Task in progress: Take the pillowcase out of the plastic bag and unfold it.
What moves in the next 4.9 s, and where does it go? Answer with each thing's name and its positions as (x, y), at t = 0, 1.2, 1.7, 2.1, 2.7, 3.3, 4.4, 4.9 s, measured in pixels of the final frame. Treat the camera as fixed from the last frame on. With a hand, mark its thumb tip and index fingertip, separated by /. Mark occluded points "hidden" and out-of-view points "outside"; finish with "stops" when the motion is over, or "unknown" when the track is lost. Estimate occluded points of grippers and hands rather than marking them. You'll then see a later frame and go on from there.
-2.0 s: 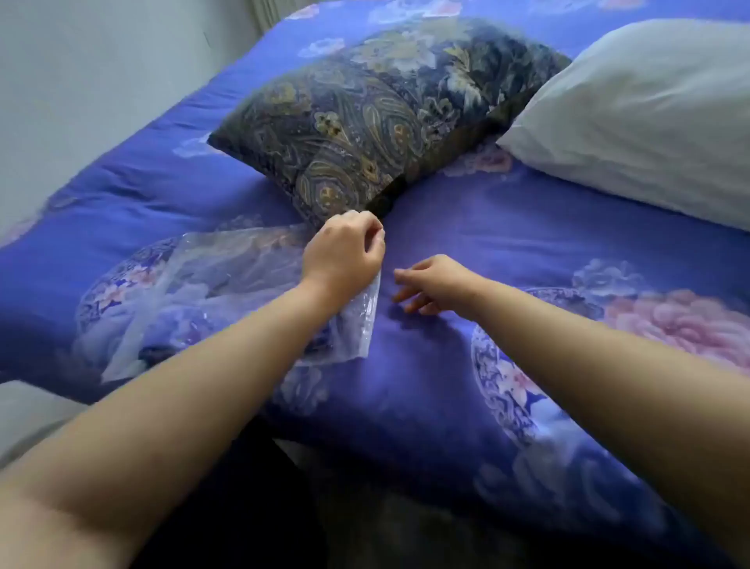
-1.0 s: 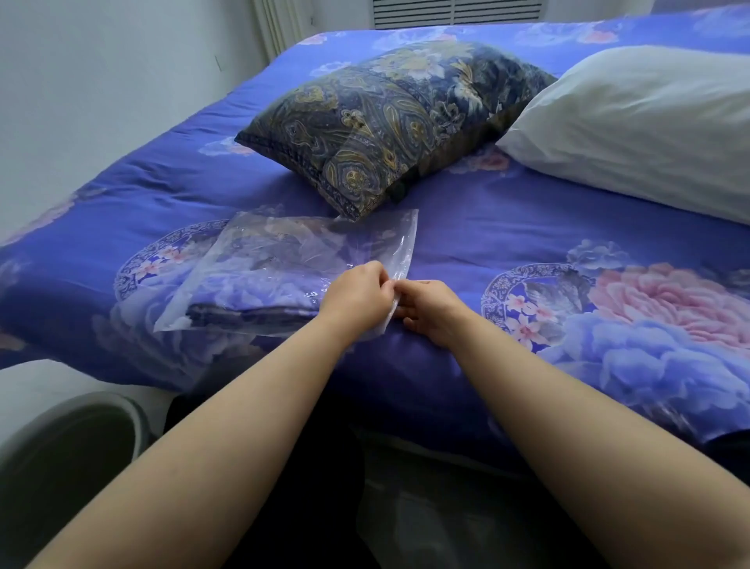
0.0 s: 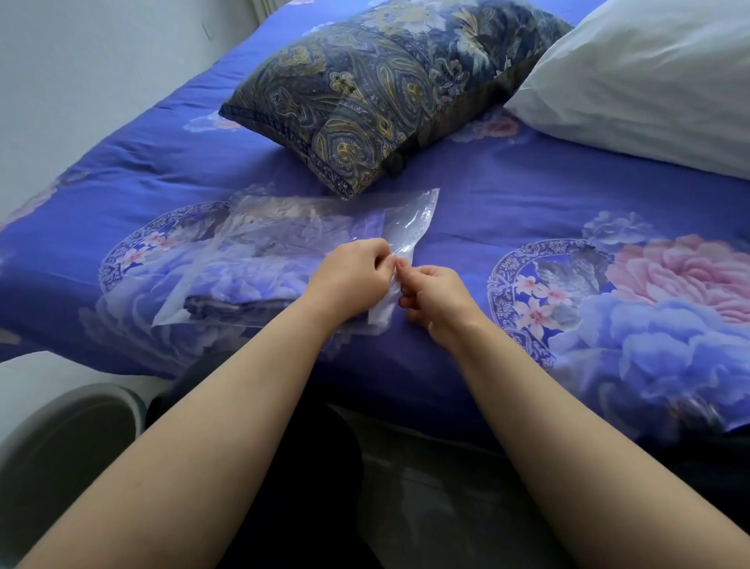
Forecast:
clear plastic bag: (299, 252) (311, 265) (312, 265) (364, 257) (374, 274) (322, 258) (226, 251) (217, 259)
purple floral pillowcase: (275, 272) (300, 282) (307, 281) (365, 272) (370, 273) (438, 241) (516, 243) (535, 273)
folded purple pillowcase: hidden hidden hidden hidden hidden (436, 295) (515, 317) (537, 339)
left hand: (391, 253)/(384, 266) (400, 221)/(398, 260) (406, 225)/(402, 243) (343, 196)/(361, 213) (304, 229)/(295, 239) (192, 256)/(207, 238) (227, 279)/(233, 249) (461, 297)/(458, 271)
right hand: (395, 257)/(402, 280) (420, 254)/(449, 228) (468, 271)/(494, 243) (505, 281)/(499, 286) (433, 283)/(440, 300) (518, 247)/(503, 260) (618, 256)/(613, 201) (587, 331)/(580, 290)

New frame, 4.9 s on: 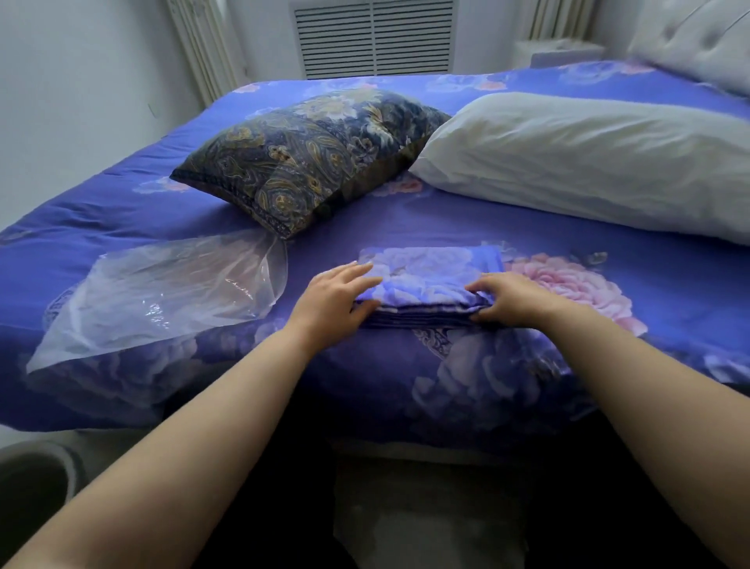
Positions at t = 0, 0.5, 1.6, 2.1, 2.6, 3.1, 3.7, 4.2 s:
purple floral pillowcase: (428, 279) (441, 274) (427, 257) (453, 248) (457, 190) (457, 133) (416, 242) (427, 233)
left hand: (375, 298)/(375, 283) (432, 286)/(433, 277) (410, 229)/(430, 227) (411, 232)/(384, 227) (345, 94)/(356, 90) (317, 96)/(323, 91) (312, 113)/(341, 87) (345, 96)/(329, 108)
right hand: (469, 318)/(464, 292) (503, 306)/(479, 286) (426, 228)/(450, 245) (485, 167)/(495, 175) (570, 74)/(556, 71) (499, 95)/(515, 93) (389, 93)/(402, 78) (406, 106)/(415, 112)

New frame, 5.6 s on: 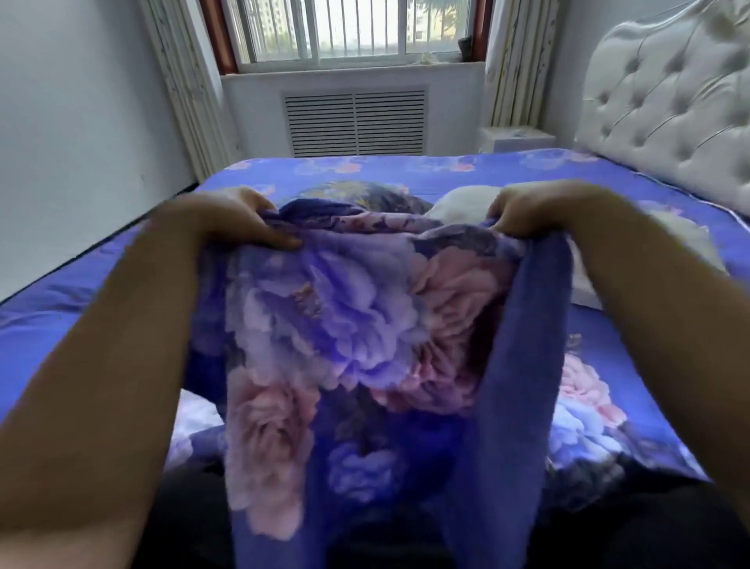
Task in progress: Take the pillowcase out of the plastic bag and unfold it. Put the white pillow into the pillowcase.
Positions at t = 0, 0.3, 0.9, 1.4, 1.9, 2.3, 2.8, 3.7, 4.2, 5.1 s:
purple floral pillowcase: (381, 364) (381, 412) (368, 430) (360, 417) (324, 379) (340, 387) (336, 356) (339, 361) (263, 351) (263, 351)
white pillow: (592, 252) (592, 252) (592, 252) (592, 252) (592, 252) (592, 252) (592, 252) (592, 252) (592, 252) (555, 201)
left hand: (302, 246)/(279, 243) (336, 338)/(311, 308) (280, 348)/(273, 354) (244, 311)/(246, 314) (310, 315)/(298, 312) (342, 344)/(336, 354) (284, 275)/(306, 283) (322, 262)/(315, 237) (418, 269)/(423, 263) (458, 278)/(436, 221)
right hand: (481, 235)/(489, 238) (442, 318)/(463, 298) (435, 352)/(449, 357) (436, 342)/(450, 351) (358, 319)/(376, 333) (394, 339)/(384, 325) (460, 257)/(458, 261) (429, 309)/(430, 317) (471, 272)/(491, 229) (559, 234)/(566, 239)

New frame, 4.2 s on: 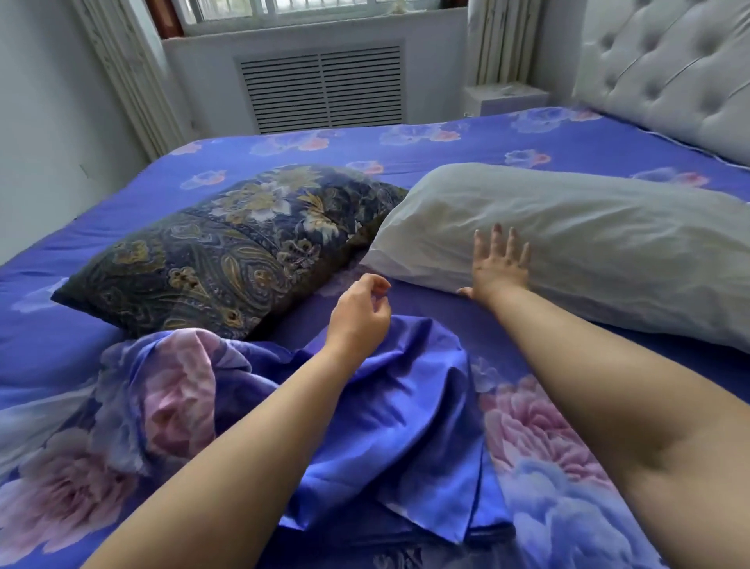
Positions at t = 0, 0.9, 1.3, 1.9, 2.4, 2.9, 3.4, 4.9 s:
purple floral pillowcase: (234, 405) (234, 405) (234, 405) (234, 405) (234, 405) (234, 405) (234, 405) (230, 452)
white pillow: (574, 241) (609, 260) (654, 306) (648, 423) (640, 408) (587, 371) (561, 378) (614, 389)
left hand: (382, 300)/(389, 289) (438, 312)/(401, 234) (447, 287)/(456, 280) (330, 415)/(347, 406) (408, 454)/(423, 332) (394, 394)/(387, 365) (409, 387)/(403, 326) (209, 383)/(158, 391)
right hand: (457, 289)/(482, 229) (584, 245)/(591, 247) (509, 360)/(546, 253) (447, 417)/(434, 377) (447, 424)/(433, 403) (395, 414)/(394, 325) (418, 382)/(437, 360) (362, 370)/(357, 306)

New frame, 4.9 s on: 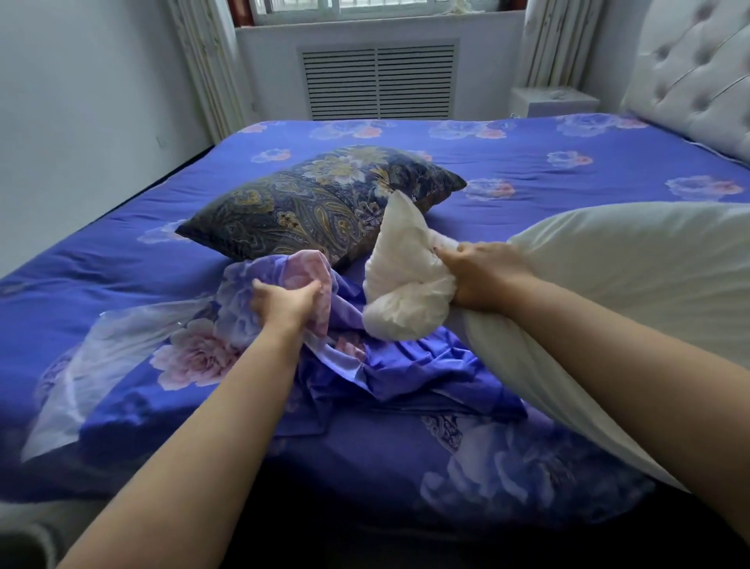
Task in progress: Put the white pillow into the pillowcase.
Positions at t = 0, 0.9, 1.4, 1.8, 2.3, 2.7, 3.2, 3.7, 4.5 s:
purple floral pillowcase: (311, 352) (271, 356) (286, 356) (267, 323) (272, 306) (245, 313) (257, 312) (256, 310) (297, 321)
white pillow: (609, 299) (549, 331) (529, 325) (533, 328) (529, 334) (503, 323) (504, 330) (504, 324) (509, 335)
left hand: (317, 284)/(277, 290) (262, 254)/(275, 255) (322, 242)/(328, 260) (374, 268)/(370, 284) (355, 272)/(358, 268) (320, 253)/(327, 247) (343, 267)/(359, 286) (337, 271)/(341, 268) (340, 401)/(330, 383)
right hand: (431, 280)/(429, 238) (369, 376)/(341, 334) (343, 336)/(362, 263) (347, 339)/(363, 274) (351, 367)/(353, 296) (336, 346)/(328, 290) (321, 323)/(331, 266) (316, 328)/(324, 273) (371, 319)/(364, 301)

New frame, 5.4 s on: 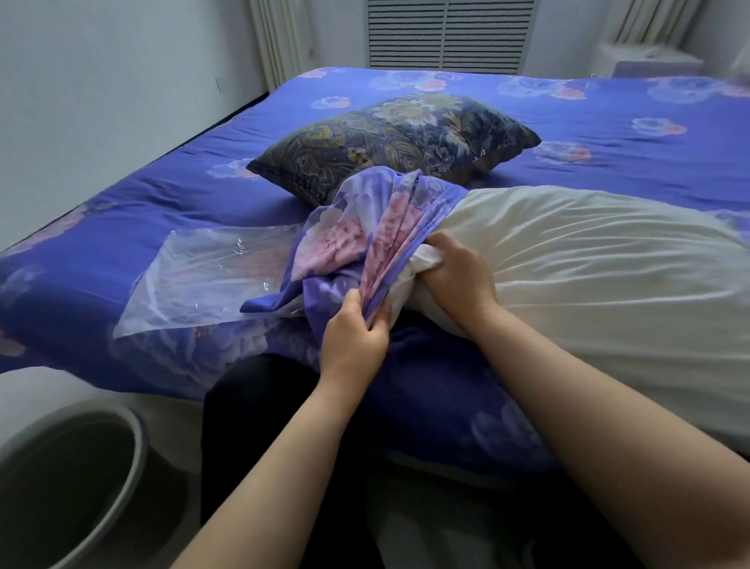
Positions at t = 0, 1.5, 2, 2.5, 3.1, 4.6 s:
purple floral pillowcase: (352, 246) (363, 271) (412, 263) (416, 271) (410, 295) (411, 314)
white pillow: (574, 287) (567, 296) (606, 290) (624, 307) (603, 292) (614, 292)
left hand: (390, 301)/(374, 307) (345, 274)/(341, 288) (312, 255)/(311, 272) (301, 274)/(295, 290) (406, 272)/(394, 269) (378, 191)/(360, 219)
right hand: (423, 256)/(423, 243) (385, 363)/(396, 350) (541, 298)/(542, 323) (564, 248)/(565, 268) (453, 225)/(484, 223) (461, 183)/(491, 213)

